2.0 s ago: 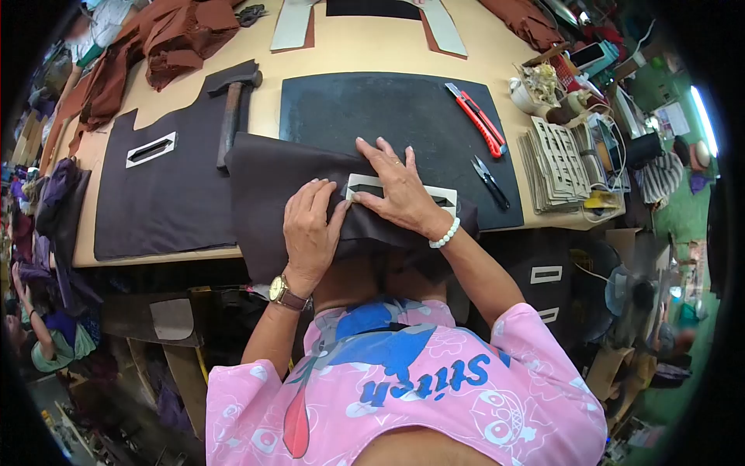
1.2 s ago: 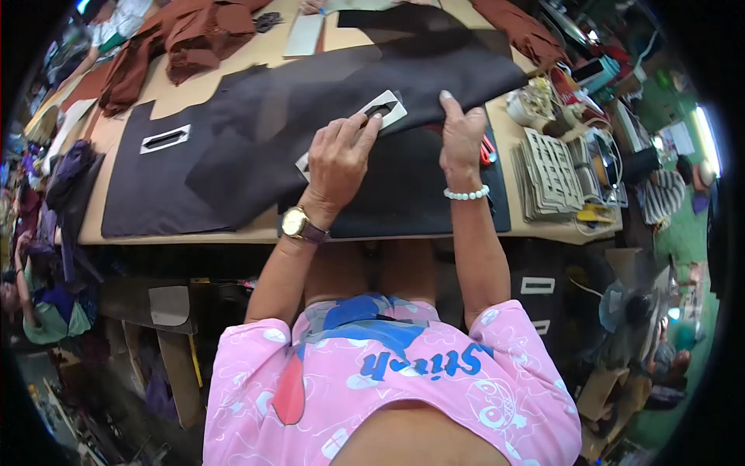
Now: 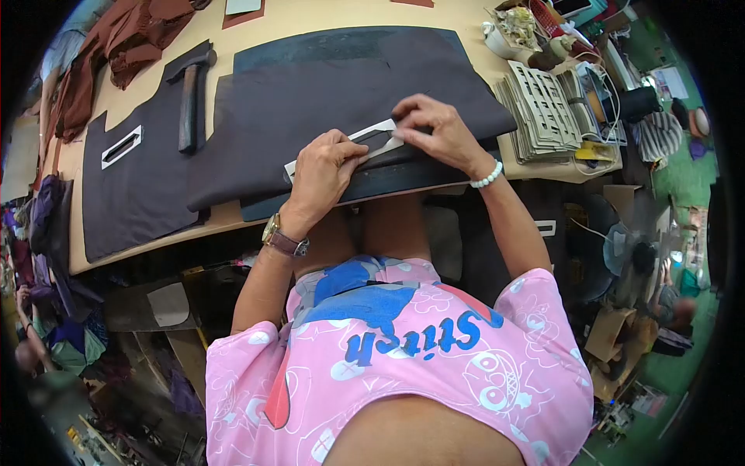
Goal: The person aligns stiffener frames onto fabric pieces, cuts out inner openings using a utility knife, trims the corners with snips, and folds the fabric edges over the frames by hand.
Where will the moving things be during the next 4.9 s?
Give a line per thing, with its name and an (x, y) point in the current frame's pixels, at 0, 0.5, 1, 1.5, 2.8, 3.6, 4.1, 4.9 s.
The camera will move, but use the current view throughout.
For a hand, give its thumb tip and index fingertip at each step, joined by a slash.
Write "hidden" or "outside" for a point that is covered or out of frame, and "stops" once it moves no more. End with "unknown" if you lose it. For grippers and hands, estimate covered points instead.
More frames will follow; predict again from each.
dark fabric panel with white frame: (343, 111) (338, 111) (335, 118) (325, 122) (166, 134) (110, 91) (139, 172) (139, 181)
left hand: (360, 158)/(364, 146) (312, 184)/(309, 177) (303, 193)/(298, 186) (298, 196)/(284, 183) (63, 167)/(60, 165) (46, 175)/(41, 163) (86, 223)/(79, 216) (101, 172)/(87, 163)
right hand: (399, 142)/(398, 129) (372, 144)/(375, 100) (367, 148)/(373, 103) (340, 160)/(344, 117) (302, 24)/(303, 29) (168, 22)/(165, 8) (191, 173)/(176, 137) (174, 188)/(179, 147)

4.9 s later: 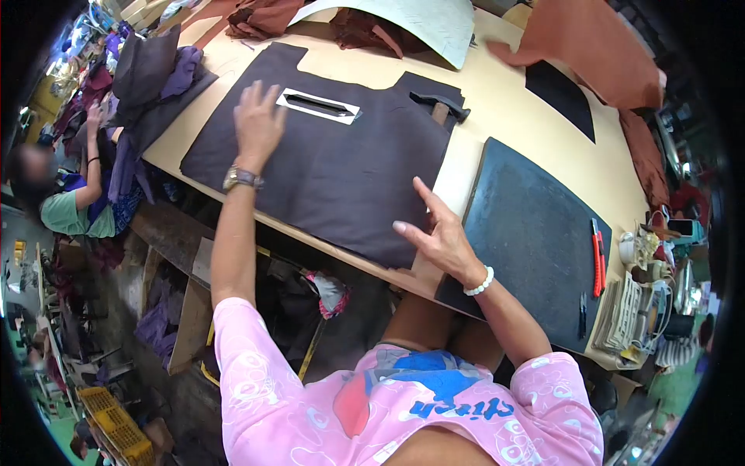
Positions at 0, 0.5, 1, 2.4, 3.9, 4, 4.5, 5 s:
dark fabric panel with white frame: hidden hidden hidden hidden (539, 413) (541, 413) (534, 436) (476, 313)
hammer with wooden handle: (439, 113) (439, 113) (439, 113) (430, 136) (460, 127) stops
left hand: (285, 109)/(276, 84) (355, 111)/(335, 91) (364, 110)/(353, 87) (401, 134)/(393, 106) unknown
right hand: (402, 226)/(419, 185) (411, 121)/(406, 85) (438, 143)/(452, 109) (428, 125)/(436, 110) (536, 409)/(548, 405) (535, 411)/(544, 407) (557, 426)/(556, 421) (539, 359)/(541, 337)

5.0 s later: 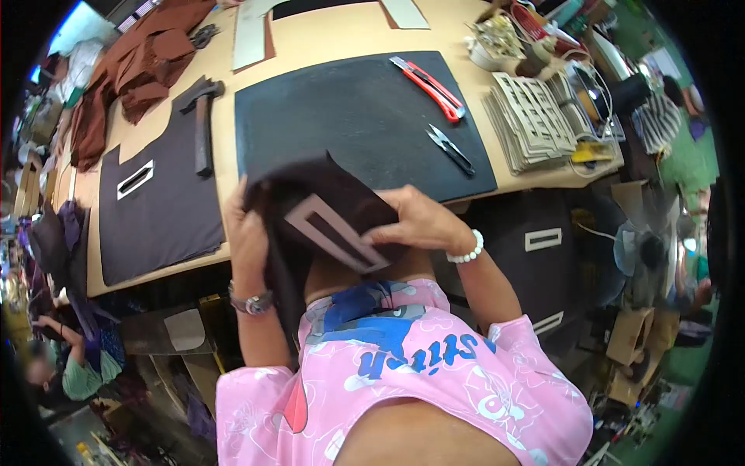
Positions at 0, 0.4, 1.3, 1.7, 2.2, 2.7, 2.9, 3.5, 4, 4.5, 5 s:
dark fabric panel with white frame: (320, 233) (311, 196) (310, 187) (308, 178) (315, 166) stops
red utility knife: (431, 89) (431, 89) (431, 89) (431, 89) (431, 89) (426, 79) (423, 80) (317, 142) (316, 142) (298, 125) (303, 132)
black thread snips: (452, 149) (452, 149) (452, 149) (482, 139) (456, 159) (432, 158) stops
left hand: (263, 186)/(266, 169) (249, 89)/(250, 80) (389, 184)/(368, 144) (429, 200)/(425, 171) (451, 203)/(441, 159) (325, 165)/(278, 134) (325, 168)/(276, 137) unknown
right hand: (367, 238)/(357, 214) (392, 214)/(416, 211) (464, 160)/(469, 147) (486, 167)/(493, 156) (458, 173)/(465, 162) (435, 88)/(451, 79) (423, 97)/(435, 90) (329, 156)/(314, 128) (331, 155)/(315, 129) (306, 131)/(298, 118) (320, 133)/(313, 129)

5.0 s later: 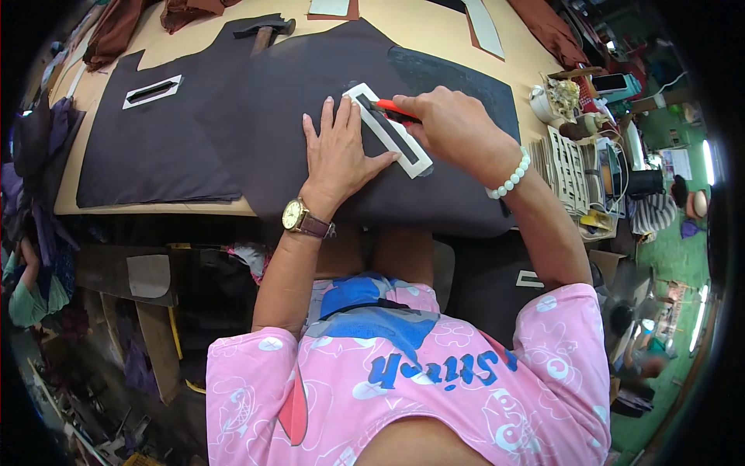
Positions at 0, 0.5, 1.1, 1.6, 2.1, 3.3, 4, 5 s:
dark fabric panel with white frame: (355, 140) (355, 140) (355, 140) (363, 136) (358, 142) (373, 144) (384, 143) (393, 133)
red utility knife: (403, 112) (435, 151) (472, 159) (491, 106) (501, 119) stops
black thread snips: (504, 206) (504, 206) (504, 206) (504, 206) (484, 149) (458, 167) (473, 162) (487, 172)
right hand: (421, 121)/(410, 113) (447, 168)/(434, 142) (479, 175)/(473, 154) (503, 116)/(508, 113) (466, 152)/(468, 141) (442, 165)/(429, 154) (459, 151)/(452, 159) (463, 154)/(460, 159)

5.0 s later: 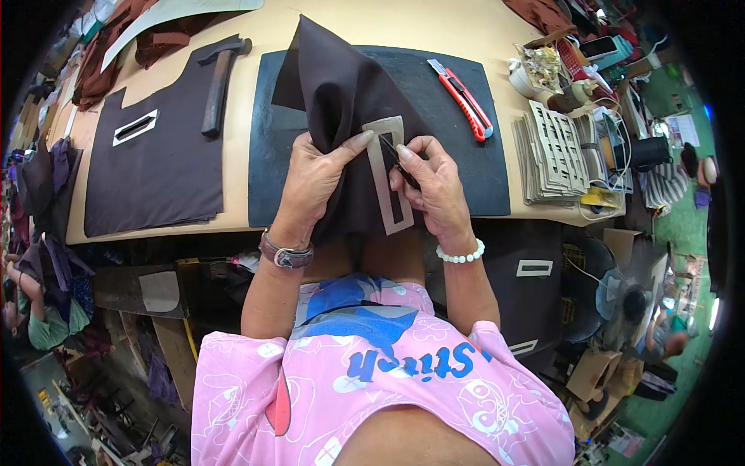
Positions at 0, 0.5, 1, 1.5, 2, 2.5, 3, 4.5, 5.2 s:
dark fabric panel with white frame: (355, 134) (354, 136) (354, 143) (369, 150) (375, 152) (381, 145) (379, 155) (279, 163) (326, 143)
black thread snips: (402, 168) (395, 165) (397, 192) (407, 188) (438, 204) (427, 186) (452, 122) hidden (386, 190)
left hand: (368, 135)/(368, 132) (367, 134)/(369, 135) (372, 145)/(377, 149) (385, 156)/(388, 156) (388, 156)/(389, 151) (401, 171)/(407, 159) (387, 167)/(387, 154) (305, 148)/(307, 142) (358, 157)/(360, 148)
right hand: (403, 148)/(406, 153) (395, 150)/(402, 157) (409, 173)/(405, 183) (415, 178)/(418, 186) (418, 193)/(428, 168) (423, 175)/(420, 165) (429, 120)/(426, 118) (489, 169)/(468, 164) (396, 171)/(393, 183)

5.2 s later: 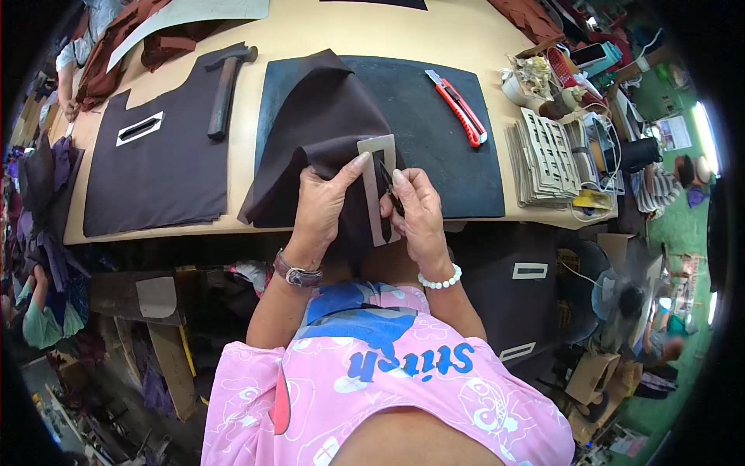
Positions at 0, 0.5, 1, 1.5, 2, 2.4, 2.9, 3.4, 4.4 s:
dark fabric panel with white frame: (332, 146) (330, 148) (330, 149) (336, 153) (345, 149) (346, 148) (344, 168) stops
black thread snips: (390, 189) (388, 189) (383, 202) (391, 203) (398, 196) (398, 191) (459, 169) (474, 178) (474, 178)
left hand: (364, 157)/(366, 149) (363, 166)/(364, 155) (360, 157)/(358, 149) (369, 174)/(366, 167) (374, 169)/(371, 157) (375, 165)/(374, 154) (367, 158)/(362, 145) (370, 162)/(368, 149) (300, 132)/(304, 122)
right hand: (399, 171)/(395, 183) (391, 171)/(393, 184) (396, 186)/(386, 198) (405, 181)/(395, 194) (403, 179)/(402, 191) (403, 177)/(398, 189) (445, 166)/(456, 152) (384, 159)/(391, 151) (410, 202)/(413, 176)

